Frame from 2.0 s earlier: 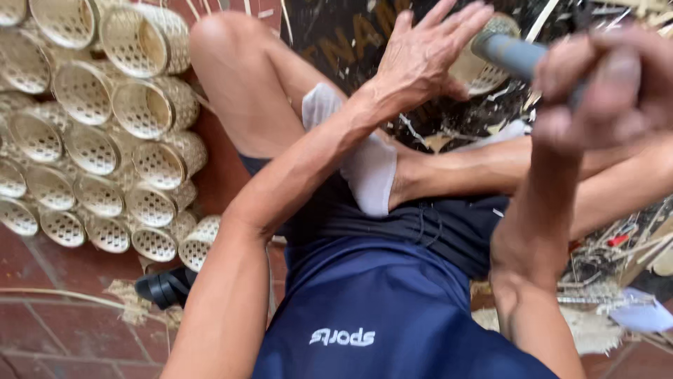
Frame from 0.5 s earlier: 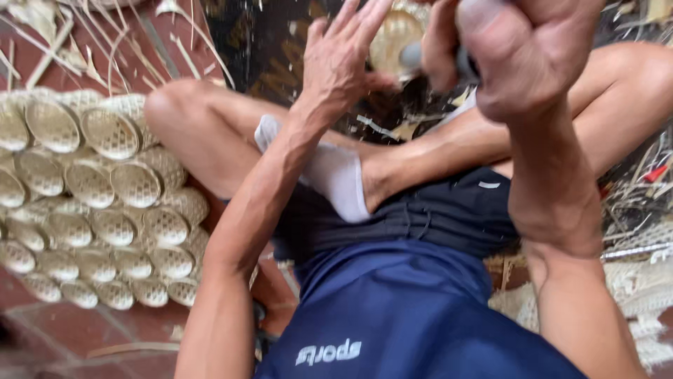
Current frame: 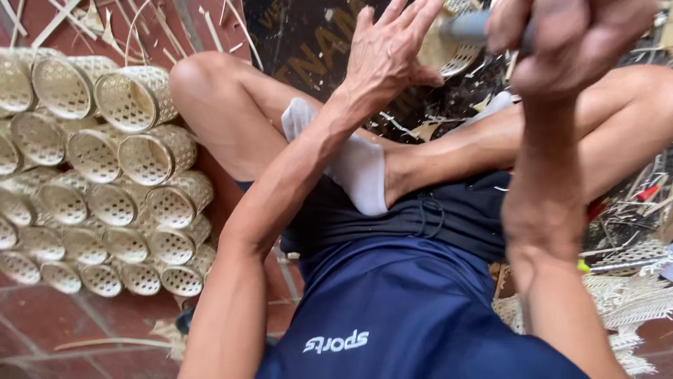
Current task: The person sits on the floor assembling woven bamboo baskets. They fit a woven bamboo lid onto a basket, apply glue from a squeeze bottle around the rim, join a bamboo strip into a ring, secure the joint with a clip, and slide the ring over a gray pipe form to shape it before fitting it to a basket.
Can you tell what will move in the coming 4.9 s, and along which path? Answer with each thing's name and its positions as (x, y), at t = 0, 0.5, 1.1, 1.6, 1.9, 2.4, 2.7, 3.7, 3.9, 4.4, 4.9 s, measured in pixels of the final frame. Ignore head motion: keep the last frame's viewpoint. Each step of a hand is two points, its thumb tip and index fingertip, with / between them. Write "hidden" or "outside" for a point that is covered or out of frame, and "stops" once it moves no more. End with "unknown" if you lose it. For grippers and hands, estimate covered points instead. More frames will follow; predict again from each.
woven bamboo basket: (452, 40) (449, 2) (413, 30) (407, 96) (360, 127) (367, 146) (370, 152) (425, 131) (437, 141) (483, 168) (504, 178)
gray pipe: (478, 28) outside outside (403, 78) stops
left hand: (433, 83)/outside (410, 18)/outside (329, 51)/(408, 30) (347, 86)/(378, 77) (342, 135)/(317, 98) (362, 189)/(353, 177) (364, 188)/(357, 186) (425, 189)/(402, 86) (430, 196)/(410, 98) (463, 197)/(452, 111) (475, 188)/(481, 146)
right hand: outside/(496, 24) outside outside (464, 98)/(469, 85) (399, 132)/(403, 119) (392, 183)/(395, 171) (397, 187)/(400, 179) (474, 121)/(457, 104) (475, 178)/(476, 119) (507, 233)/(531, 126) (535, 196)/(558, 171)

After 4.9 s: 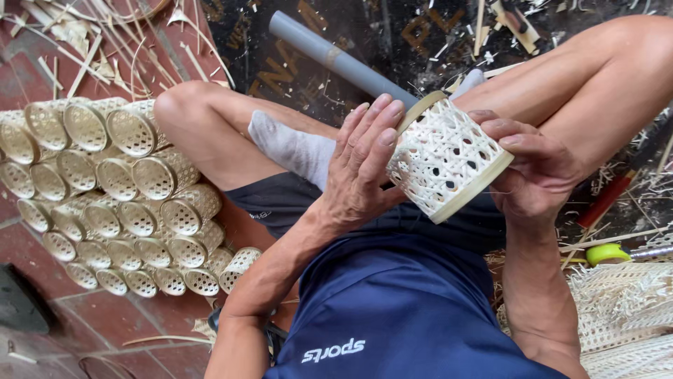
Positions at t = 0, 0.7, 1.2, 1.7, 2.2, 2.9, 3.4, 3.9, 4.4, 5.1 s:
woven bamboo basket: (447, 158) (426, 141) (457, 108) (408, 133) (372, 155) (395, 180) (394, 219) (395, 220) (403, 229) (377, 220)
glue bottle with red nozzle: hidden hidden hidden hidden (456, 164) (500, 185) (483, 194) (478, 199) (458, 201) (467, 218)
left hand: (429, 172)/(392, 127) (423, 199)/(404, 110) (455, 175)/(419, 67) (421, 193)/(366, 99) (394, 207)/(324, 130) (377, 242)/(369, 141) (325, 248)/(398, 179) (351, 190)/(382, 182) (356, 189)/(385, 182) (323, 167)/(359, 156)
right hand: (492, 174)/(509, 143) outside unknown

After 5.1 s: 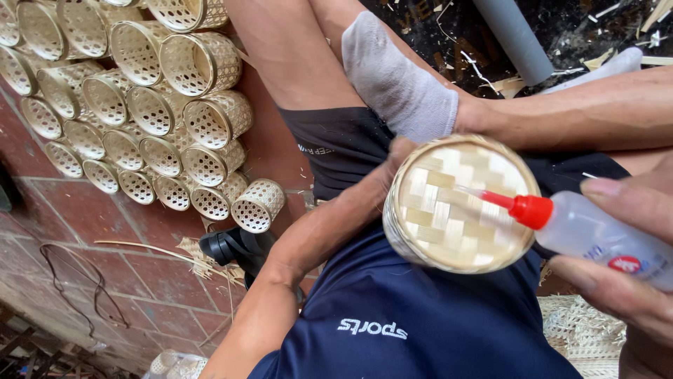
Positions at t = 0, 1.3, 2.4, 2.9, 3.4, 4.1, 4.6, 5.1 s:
woven bamboo basket: (461, 204) (457, 183) outside outside (191, 95) (239, 174) stops
glue bottle with red nozzle: (594, 237) (536, 242) hidden hidden hidden hidden hidden hidden
left hand: (411, 124)/(457, 123) (403, 107)/(459, 106) unknown
right hand: (567, 267)/(598, 202) (521, 259)/(547, 194) unknown

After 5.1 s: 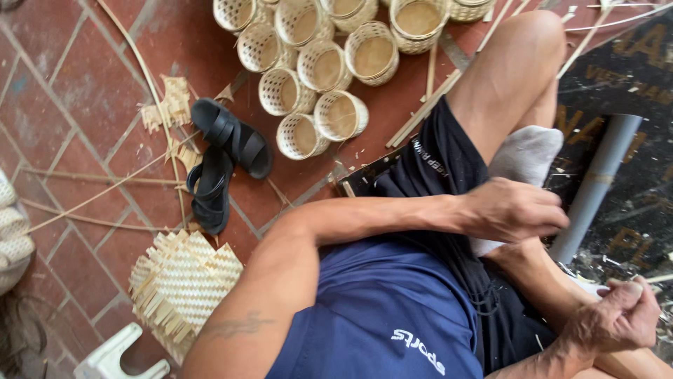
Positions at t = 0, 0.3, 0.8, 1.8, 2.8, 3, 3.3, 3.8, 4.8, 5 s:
left hand: (551, 232)/(556, 225) (589, 276)/(599, 270) (519, 238)/(534, 221) (490, 219)/(499, 209) (522, 263)/(529, 254) (540, 260)/(553, 255) (562, 222)/(572, 217) (642, 277)/(667, 266) (613, 344)/(657, 341) (612, 348)/(656, 344)
right hand: (634, 292)/(623, 281) (622, 349)/(628, 340) outside outside outside outside outside outside outside outside

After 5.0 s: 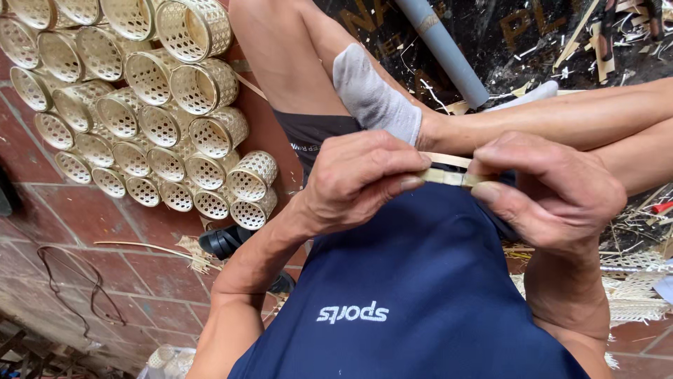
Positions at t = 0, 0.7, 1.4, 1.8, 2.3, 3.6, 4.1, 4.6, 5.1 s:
bamboo strip ring: (446, 169) (443, 188) (447, 189) (449, 193) (449, 197) (424, 177) (403, 139) (400, 132) (391, 138)
left hand: (422, 181)/(426, 159) (425, 203)/(430, 183) (441, 213)/(447, 198) (437, 216)/(446, 197) (425, 214)/(431, 196) (410, 208)/(410, 193) (387, 159)/(386, 153) (389, 165)/(392, 142) (388, 155)/(391, 134)
right hand: (472, 181)/(491, 151) (465, 203)/(474, 190) (466, 211)/(470, 197) (469, 215)/(473, 195) (469, 217)/(476, 204) (429, 202)/(431, 199) (406, 142)/(414, 127) (397, 154)/(410, 150) (498, 149)/(515, 136)

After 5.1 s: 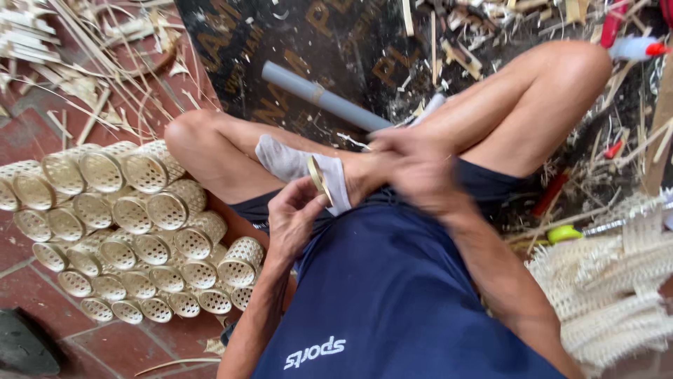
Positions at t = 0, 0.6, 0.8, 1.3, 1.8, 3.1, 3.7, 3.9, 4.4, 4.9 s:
glue bottle with red nozzle: (636, 48) (633, 40) (605, 56) (463, 135) (342, 164) (411, 35) outside outside hidden hidden
bamboo strip ring: (320, 181) (331, 117) (334, 105) (339, 122) (326, 132) (332, 116) (339, 114) (347, 82) (349, 91) (349, 123)
teal spring clip: hidden outside hidden hidden hidden hidden hidden hidden (429, 90) (398, 148)
left hand: (325, 195)/(323, 178) (341, 139)/(336, 115) (348, 136)/(343, 108) (358, 159)/(355, 125) (347, 171)/(345, 138) (340, 160)/(337, 135) (347, 148)/(339, 121) (358, 121)/(350, 94) (360, 133)/(360, 105) (363, 168)/(369, 136)
right hand: (406, 156)/(413, 141) (621, 21)/(646, 25) unknown

